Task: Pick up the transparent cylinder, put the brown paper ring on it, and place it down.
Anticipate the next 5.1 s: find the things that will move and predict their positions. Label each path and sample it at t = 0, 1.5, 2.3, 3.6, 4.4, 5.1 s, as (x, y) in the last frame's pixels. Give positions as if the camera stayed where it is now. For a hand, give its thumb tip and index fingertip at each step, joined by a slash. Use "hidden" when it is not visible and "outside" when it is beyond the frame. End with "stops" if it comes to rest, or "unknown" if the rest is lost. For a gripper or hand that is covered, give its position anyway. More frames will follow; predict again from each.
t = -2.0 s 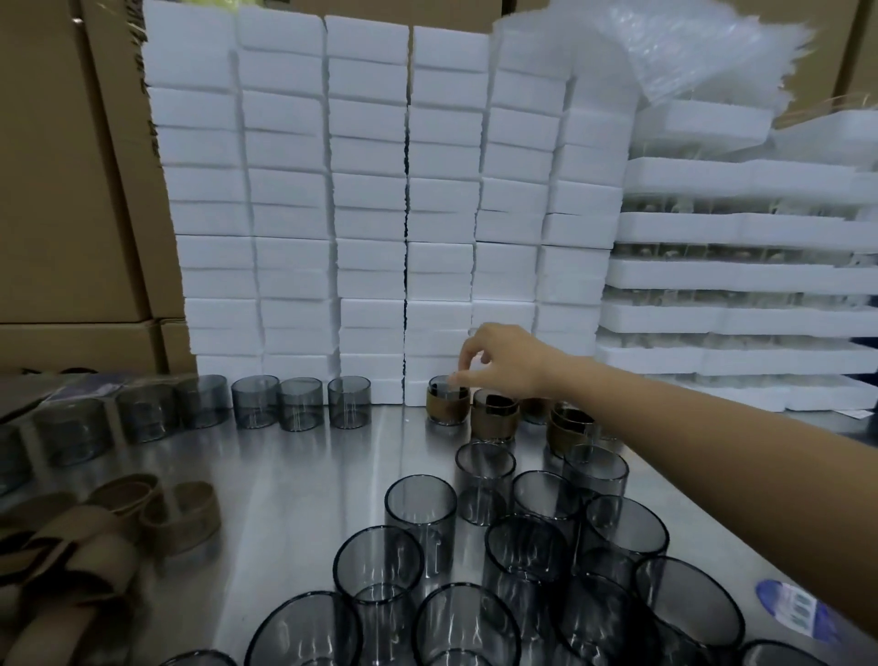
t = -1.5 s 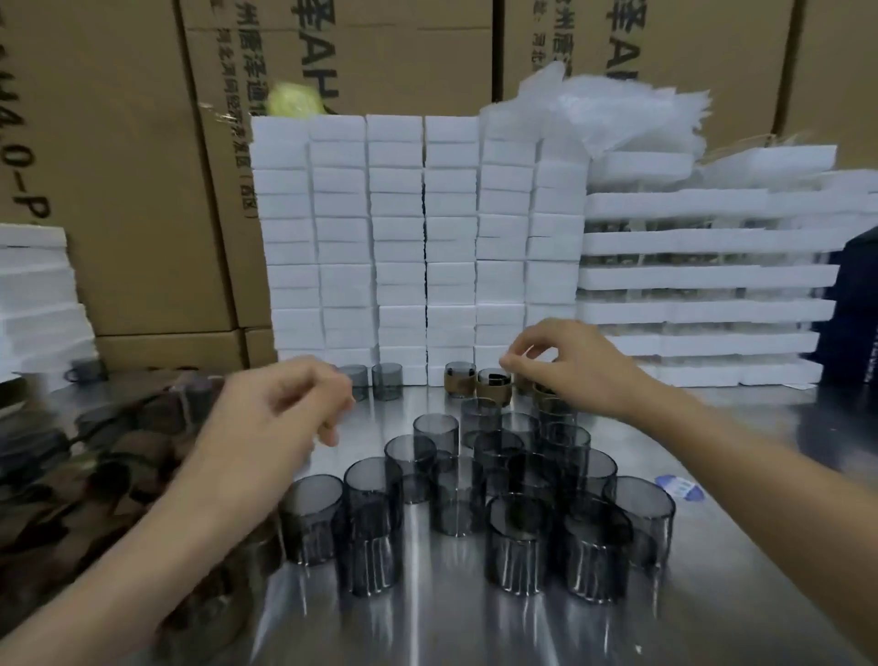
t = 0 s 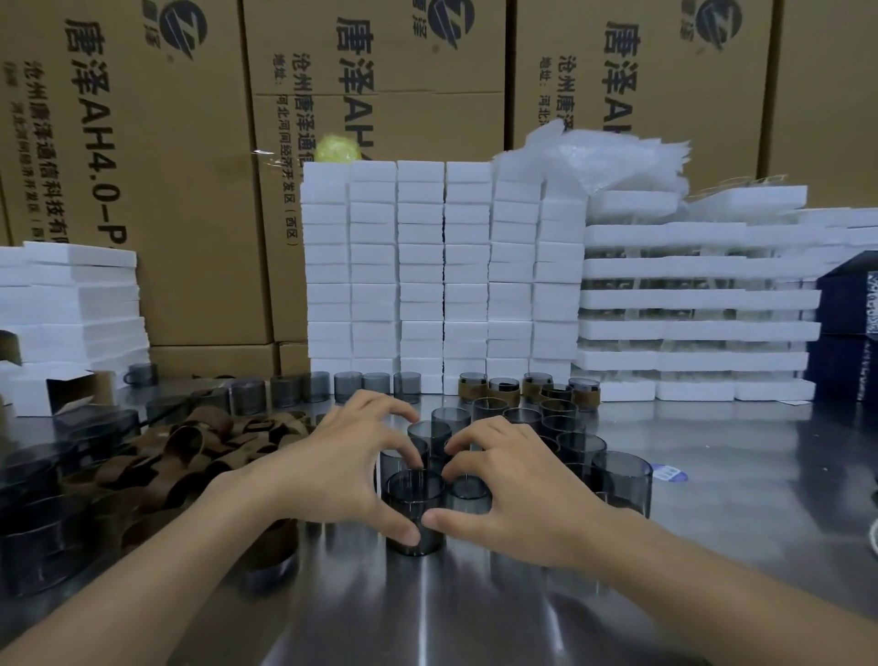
smoky transparent cylinder: (413, 512) (395, 362) (405, 359) (411, 384) (428, 426) (474, 426)
left hand: (423, 540)/(425, 471) (411, 398)/(381, 336) (395, 335)/(425, 357) (387, 342)/(453, 404) (407, 358)/(471, 454) (370, 359)/(362, 398)
right hand: (421, 513)/(434, 474) (435, 472)/(441, 361) (439, 453)/(445, 348) (433, 462)/(444, 348) (416, 466)/(427, 381) (427, 445)/(464, 410)

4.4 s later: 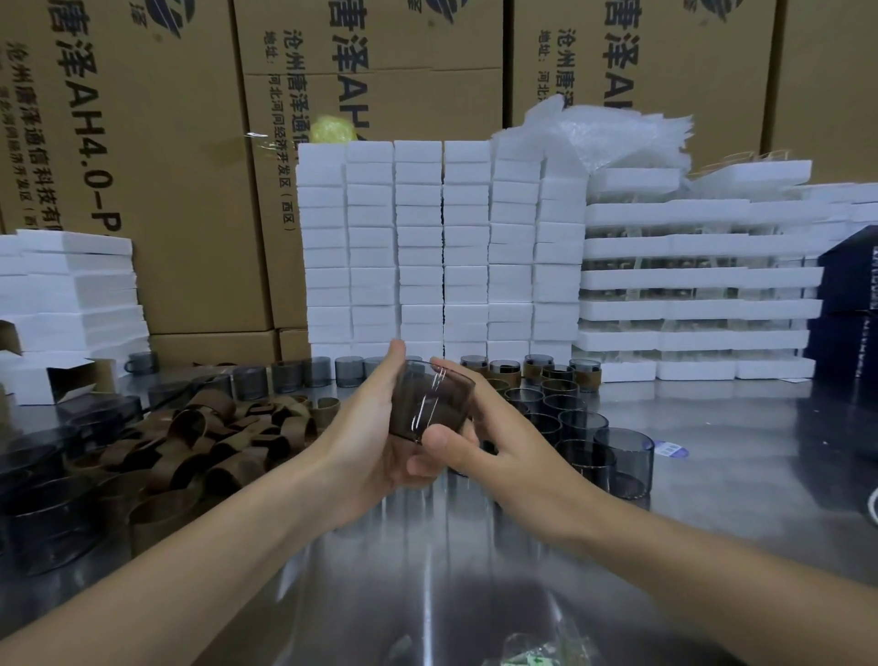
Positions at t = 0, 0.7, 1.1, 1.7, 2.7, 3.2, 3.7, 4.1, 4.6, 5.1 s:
smoky transparent cylinder: (431, 402) (476, 401) (445, 502) (444, 513) (485, 391) (489, 393) (492, 396) (492, 405) (479, 423) (467, 446)
brown paper ring: hidden hidden hidden (303, 420) (436, 393) (453, 397) (461, 410) (460, 421) (464, 438) (468, 467)
left hand: (408, 334)/(474, 430) (371, 338)/(364, 377) (330, 417)/(342, 418) (316, 398)/(314, 401) (430, 384)/(414, 386) (435, 388)/(417, 398) (444, 369)/(437, 413) (437, 366)/(437, 431) (438, 366)/(478, 399) (454, 392)/(489, 404)
right hand: (419, 439)/(429, 358) (430, 420)/(466, 387) (415, 520)/(401, 466) (414, 525)/(406, 478) (428, 425)/(480, 346) (429, 433)/(482, 353) (430, 436)/(485, 360) (433, 446)/(479, 376) (431, 450)/(455, 371) (434, 477)/(438, 385)

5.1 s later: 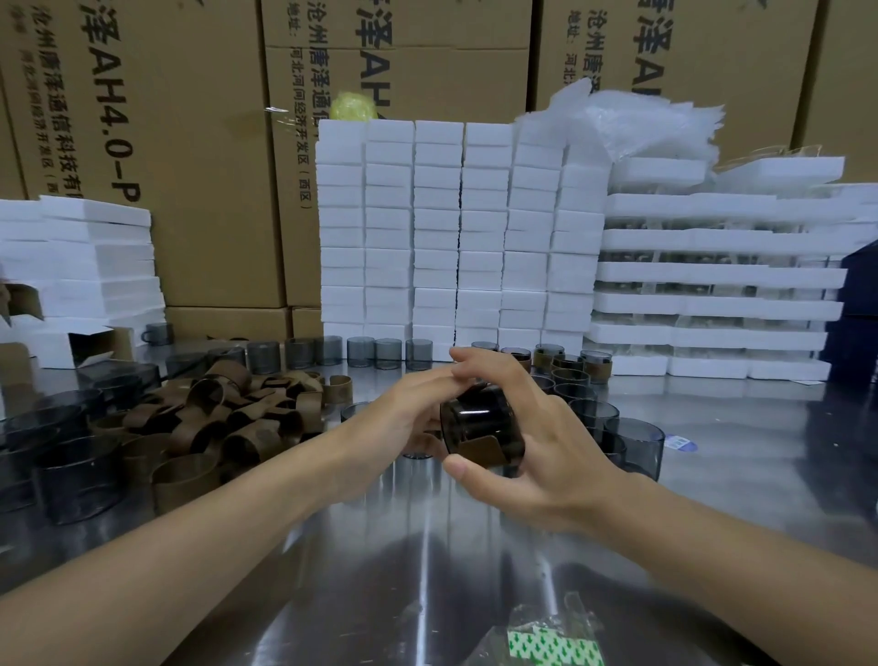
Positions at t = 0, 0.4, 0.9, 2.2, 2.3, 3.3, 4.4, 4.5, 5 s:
smoky transparent cylinder: (481, 426) (476, 399) (468, 339) (473, 377) (476, 375) (649, 396) (610, 376) stops
brown paper ring: (481, 446) (479, 417) (490, 340) (493, 378) (498, 378) (663, 396) (617, 379) stops
left hand: (471, 373)/(504, 386) (465, 349)/(499, 367) (437, 334)/(473, 332) (468, 361)/(474, 351) (467, 358)/(482, 355) (468, 367)/(472, 312) (477, 387)/(498, 362) (481, 394)/(498, 377) (439, 438)/(449, 401)
right hand: (449, 454)/(456, 365) (450, 430)/(469, 328) (480, 378)/(500, 319) (460, 413)/(487, 358) (462, 414)/(486, 362) (630, 409)/(665, 404) (612, 398)/(627, 379) (608, 398)/(621, 387) (588, 371)/(601, 391)

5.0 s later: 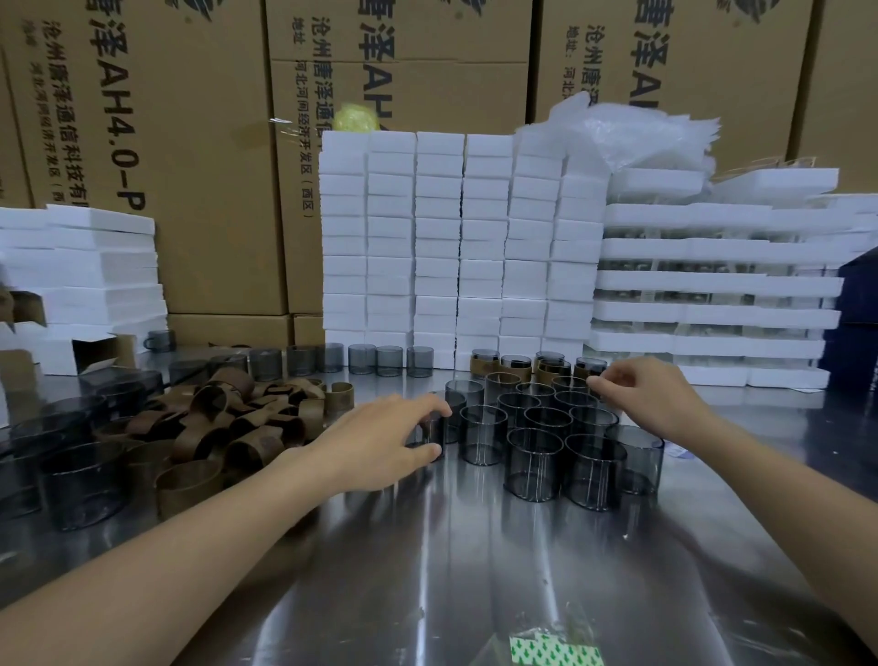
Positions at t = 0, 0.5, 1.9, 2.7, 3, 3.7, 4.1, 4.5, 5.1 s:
smoky transparent cylinder: (424, 434) (435, 440) (418, 336) (427, 340) (408, 363) (460, 389) (485, 400) (466, 369) (472, 349)
left hand: (441, 445)/(451, 408) (451, 447)/(435, 392) (427, 369)/(398, 319) (415, 321)/(445, 346) (443, 330)/(450, 350) (443, 322)/(501, 400) (520, 434)/(477, 410) (470, 331)/(489, 398) (446, 325)/(508, 390)
right hand: (588, 379)/(601, 399) (499, 391)/(510, 406) (467, 434)/(461, 337) (465, 438)/(457, 341) (463, 457)/(430, 386) (468, 402)/(456, 369) (501, 345)/(474, 403) (475, 393)/(484, 324) (490, 368)/(491, 309)

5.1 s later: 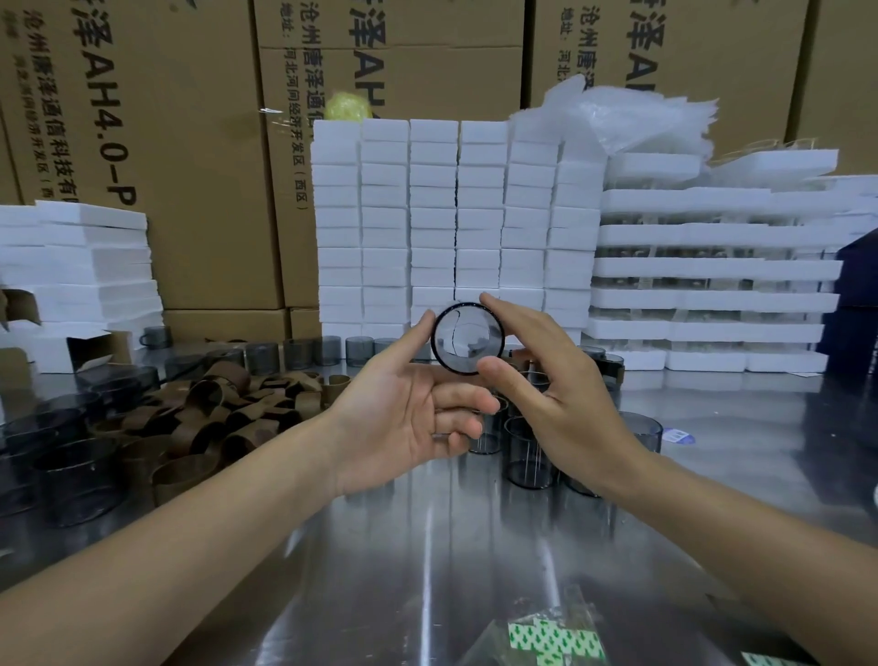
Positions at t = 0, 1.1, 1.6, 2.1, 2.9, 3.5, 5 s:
smoky transparent cylinder: (466, 338) (504, 363) (495, 379) (500, 370) (520, 373) (504, 419) (459, 345)
brown paper ring: hidden (312, 403) (403, 338) (450, 375) (482, 380) (490, 436) (459, 350)
left hand: (440, 314)/(503, 378) (325, 427)/(325, 388) (411, 365)/(402, 307) (464, 402)/(458, 345) (450, 360)/(461, 351) (452, 372)/(481, 377) (434, 301)/(468, 321)
right hand: (485, 356)/(486, 297) (479, 407)/(516, 361) (468, 417)/(486, 346) (459, 389)/(486, 330) (464, 404)/(503, 344) (472, 451)/(482, 361) (493, 338)/(463, 351)

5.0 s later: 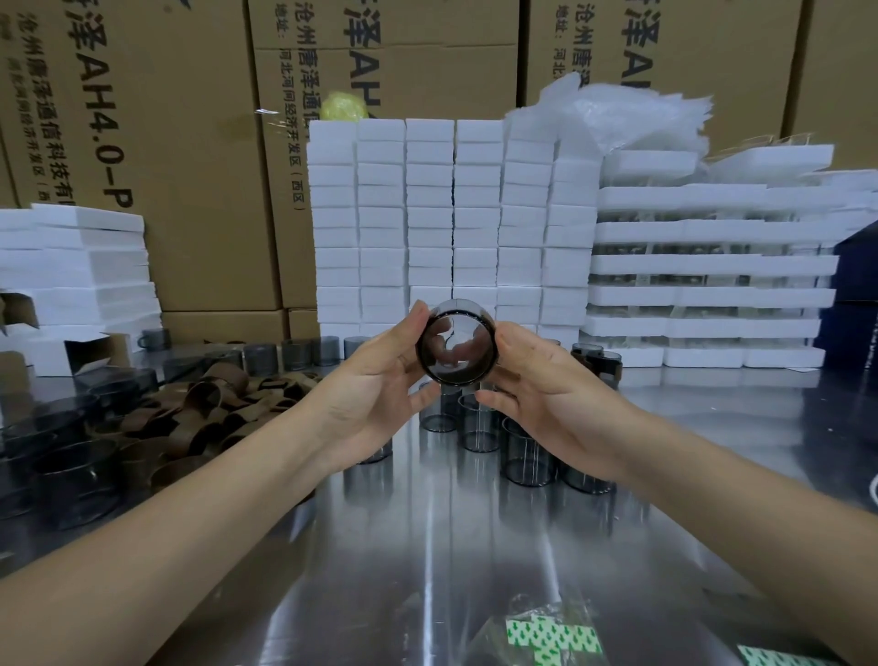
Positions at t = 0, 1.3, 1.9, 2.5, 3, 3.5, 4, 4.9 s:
smoky transparent cylinder: (456, 343) (486, 361) (467, 355) (478, 360) (484, 366) (481, 357) (643, 368) (614, 366)
brown paper ring: (456, 349) (501, 366) (467, 351) (478, 358) (484, 366) (481, 354) (651, 365) (617, 368)
left hand: (430, 300)/(464, 319) (464, 352)/(464, 326) (439, 354)/(478, 374) (450, 344)/(475, 324) (454, 349)/(481, 347) (453, 347)/(479, 336) (452, 391)/(467, 363) (436, 388)/(449, 376)
right hand: (489, 336)/(460, 349) (462, 401)/(484, 319) (469, 392)/(483, 326) (460, 396)/(476, 308) (459, 391)/(486, 346) (456, 372)/(479, 341) (620, 369)/(659, 376) (626, 399)/(615, 371)

